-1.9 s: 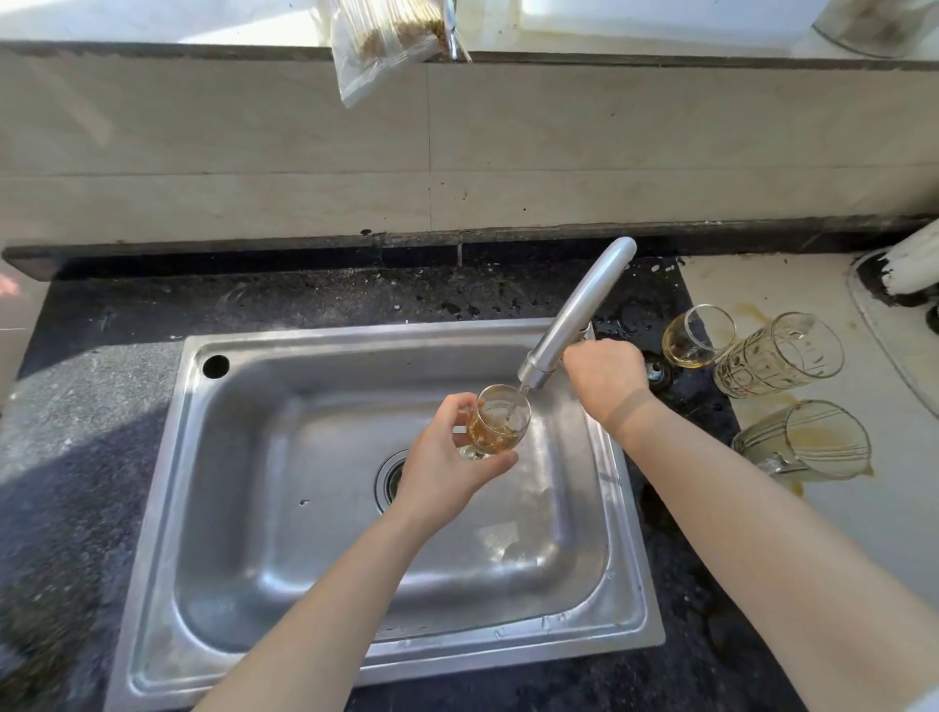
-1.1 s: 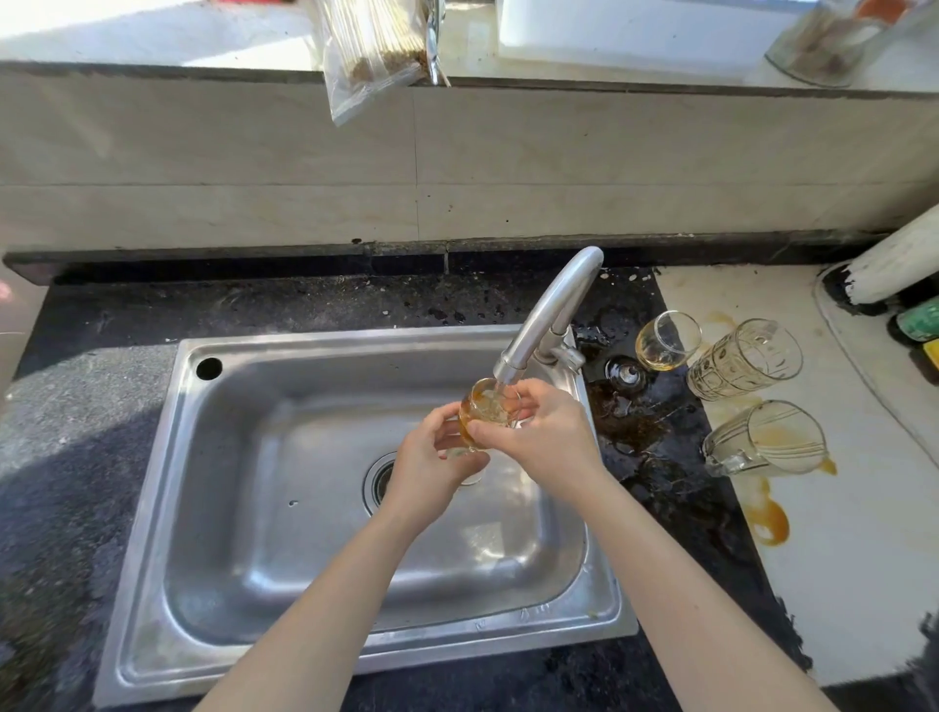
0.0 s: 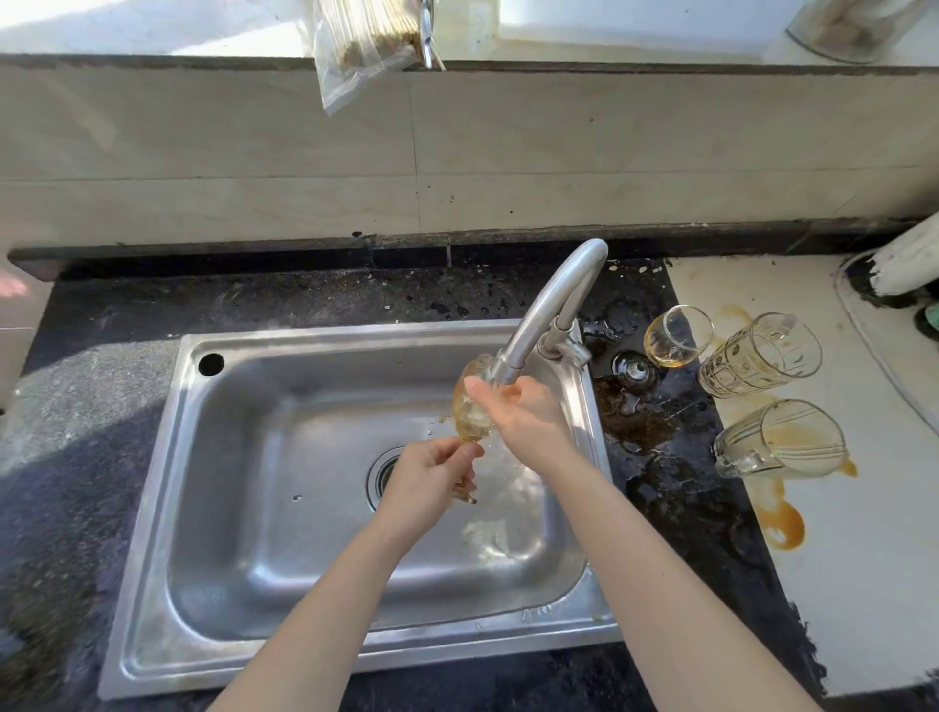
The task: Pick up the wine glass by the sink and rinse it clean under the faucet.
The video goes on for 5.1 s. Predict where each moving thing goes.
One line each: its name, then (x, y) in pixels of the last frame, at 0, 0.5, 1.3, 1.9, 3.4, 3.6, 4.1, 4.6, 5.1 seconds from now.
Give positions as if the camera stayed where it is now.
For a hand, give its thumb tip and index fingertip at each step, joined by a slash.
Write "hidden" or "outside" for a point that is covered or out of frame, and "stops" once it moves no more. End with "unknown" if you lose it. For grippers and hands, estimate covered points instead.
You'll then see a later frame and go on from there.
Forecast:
small stemmed wine glass: (471, 418) (461, 413) (466, 411) (474, 425) (525, 428) (520, 418) (492, 401) (466, 403) (461, 418)
left hand: (469, 450)/(482, 462) (461, 433)/(470, 457) (457, 426)/(473, 445) (469, 430)/(448, 461) (525, 369)/(515, 390) (535, 348)/(507, 380) (503, 349)/(508, 349) (464, 425)/(463, 446) (472, 439)/(473, 455)
right hand: (465, 376)/(490, 395) (448, 366)/(483, 379) (475, 338)/(468, 347) (472, 381)/(490, 415) (555, 424)/(526, 437) (560, 422)/(533, 434) (532, 397)/(512, 422) (469, 347)/(482, 357) (471, 356)/(464, 358)

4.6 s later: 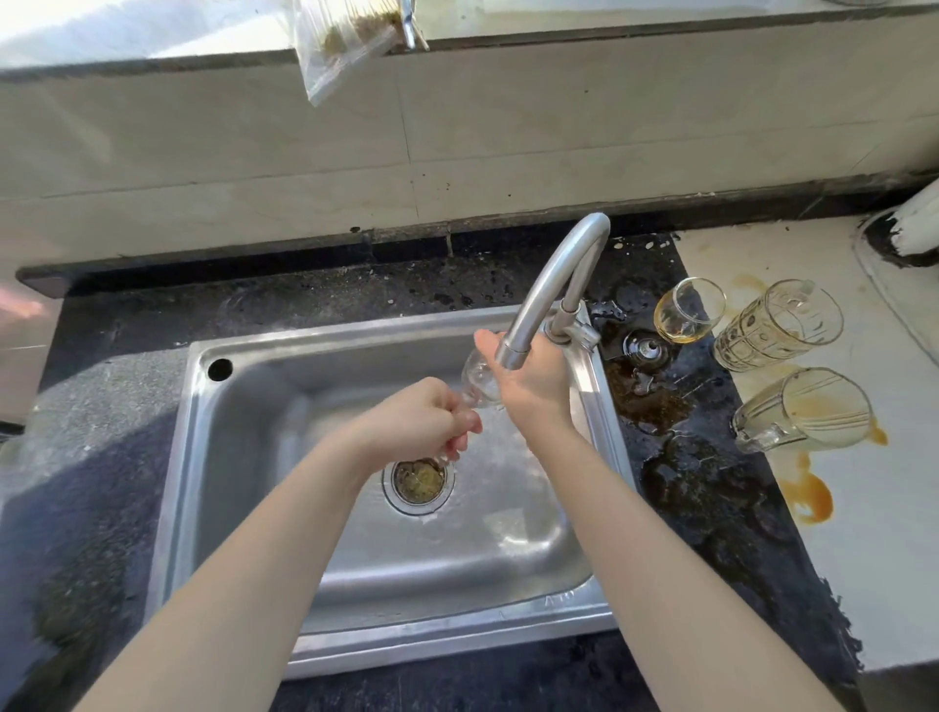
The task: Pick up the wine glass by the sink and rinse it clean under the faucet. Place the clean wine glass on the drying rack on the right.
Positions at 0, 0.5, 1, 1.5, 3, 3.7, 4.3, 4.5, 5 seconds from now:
small stemmed wine glass: (474, 392) (465, 410) (483, 419) (501, 420) (581, 619) hidden hidden hidden hidden
left hand: (473, 415)/(474, 436) (482, 428)/(483, 444) (495, 445)/(478, 439) (491, 450)/(492, 435) (563, 474)/(545, 464) outside unknown
right hand: (473, 336)/(487, 345) (476, 345)/(469, 347) (491, 361)/(493, 364) (572, 354)/(582, 325) (519, 526)/(530, 441) outside unknown

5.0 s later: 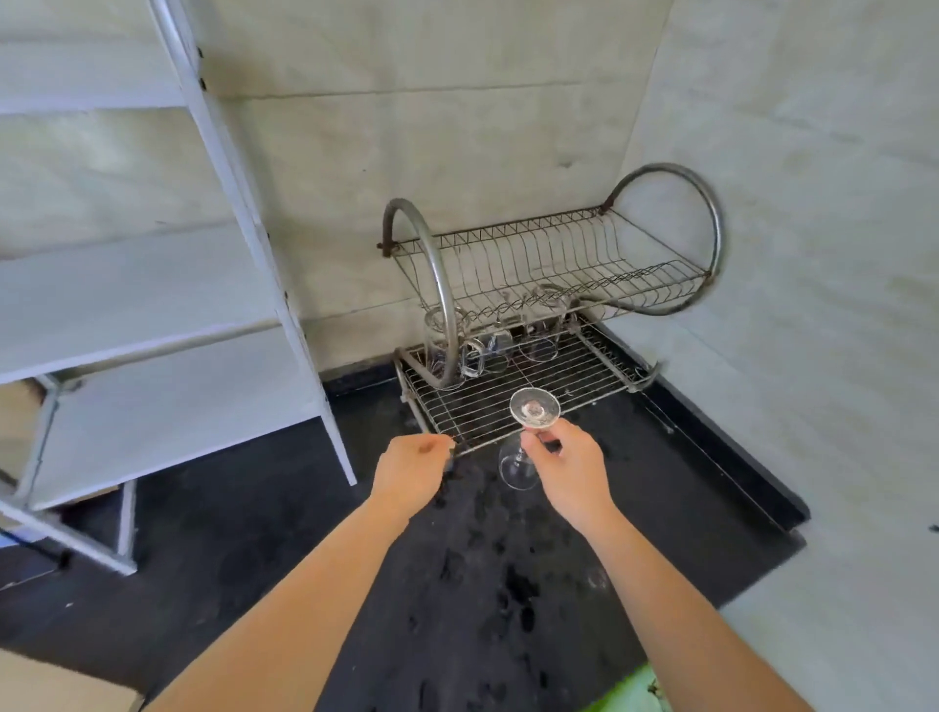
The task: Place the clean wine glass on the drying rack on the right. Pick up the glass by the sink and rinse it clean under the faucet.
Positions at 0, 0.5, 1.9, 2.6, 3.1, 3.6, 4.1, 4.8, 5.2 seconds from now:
small stemmed wine glass: (525, 440) (477, 375) (429, 433) hidden hidden hidden hidden hidden hidden
left hand: (445, 437)/(457, 442) (452, 429)/(452, 427) outside unknown
right hand: (526, 436)/(526, 443) (474, 381)/(469, 385) outside unknown

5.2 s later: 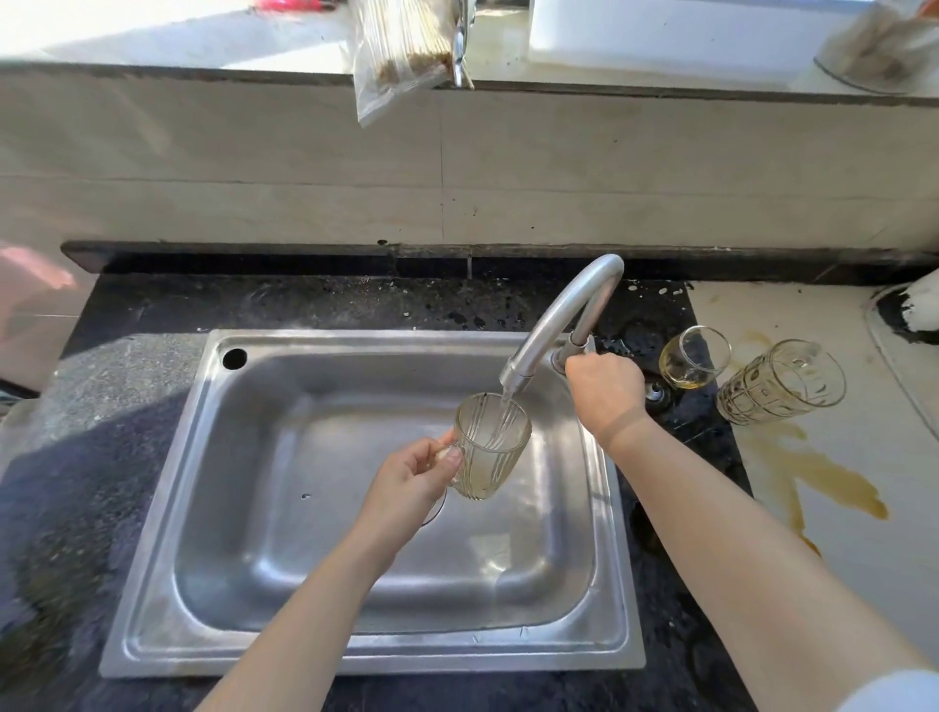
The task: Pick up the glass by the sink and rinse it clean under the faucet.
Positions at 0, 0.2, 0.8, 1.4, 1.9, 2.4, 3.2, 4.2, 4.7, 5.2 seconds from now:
ribbed glass mug with handle: (487, 445) (490, 448) (475, 472) (477, 479) (471, 489) (481, 440) (475, 437) (459, 408) (458, 395) (477, 397)
left hand: (460, 452)/(453, 474) (463, 454)/(451, 476) (447, 470)/(439, 481) (451, 464)/(443, 480) (448, 459)/(445, 471) (455, 446)/(448, 464) (453, 448)/(449, 471) (437, 396)/(440, 419) (422, 376)/(425, 411) (431, 405)/(449, 385)
right hand: (601, 374)/(581, 360) (603, 378)/(581, 363) (511, 431)/(535, 467) (519, 448)/(527, 477) (515, 444)/(518, 472) (523, 414)/(539, 445) (520, 416)/(532, 445) (479, 374)/(475, 390) (480, 339)/(468, 388) (502, 360)/(501, 382)

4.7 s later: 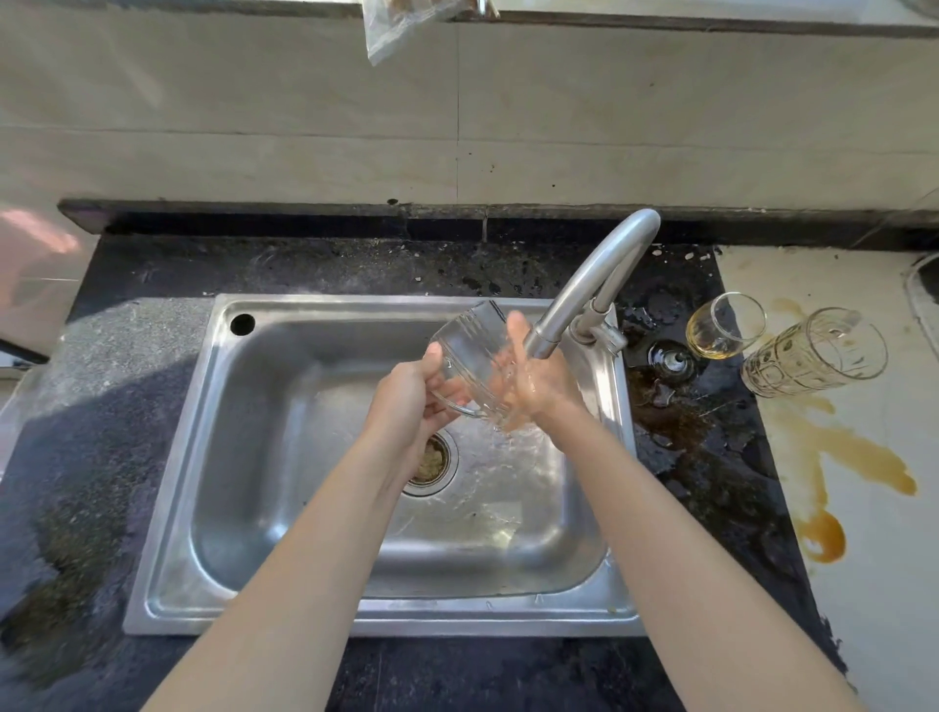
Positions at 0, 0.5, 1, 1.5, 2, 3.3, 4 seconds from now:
ribbed glass mug with handle: (478, 363) (496, 365) (471, 382) (490, 374) (491, 361) (479, 413) (509, 372)
left hand: (437, 343)/(441, 379) (447, 373)/(465, 353) (442, 352)/(433, 386) (467, 321)/(462, 352) (492, 312)/(487, 337) (484, 351)/(495, 380) (505, 355)/(489, 344)
right hand: (500, 304)/(485, 356) (521, 326)/(519, 350) (486, 330)/(486, 354) (514, 352)/(509, 372) (505, 348)/(500, 356) (505, 377)/(504, 373) (536, 350)/(547, 347)

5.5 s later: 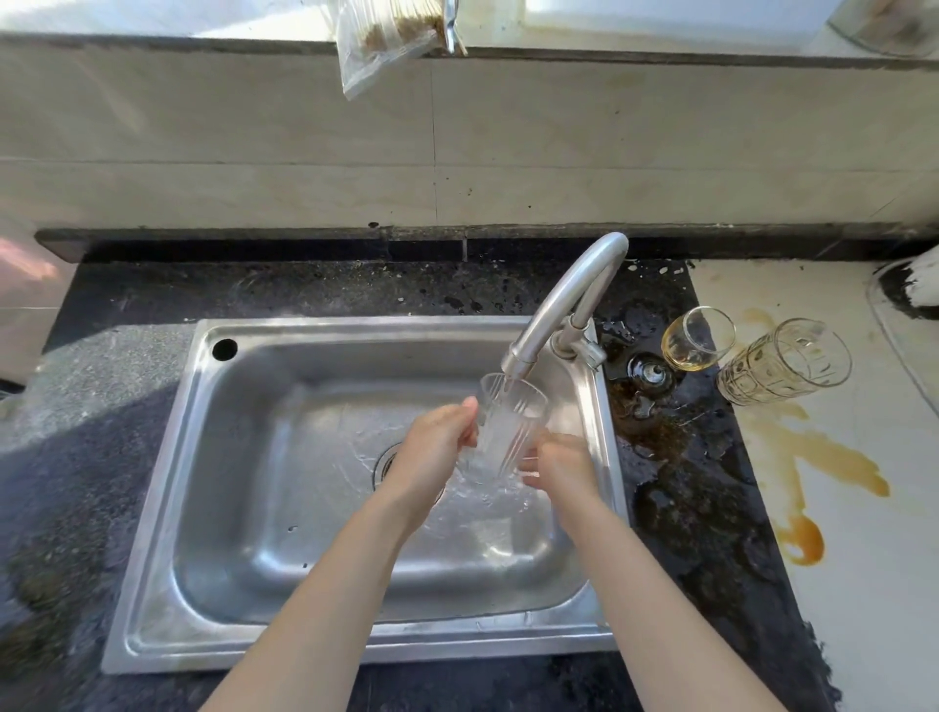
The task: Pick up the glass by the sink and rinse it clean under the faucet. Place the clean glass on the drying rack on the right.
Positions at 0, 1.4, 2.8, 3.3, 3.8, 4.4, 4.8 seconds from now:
ribbed glass mug with handle: (503, 427) (485, 448) (566, 548) outside hidden hidden hidden
left hand: (471, 397)/(465, 437) (440, 414)/(442, 436) (502, 557)/(520, 559) outside unknown
right hand: (532, 435)/(515, 451) (520, 443)/(514, 449) (568, 558)/(608, 502) outside unknown

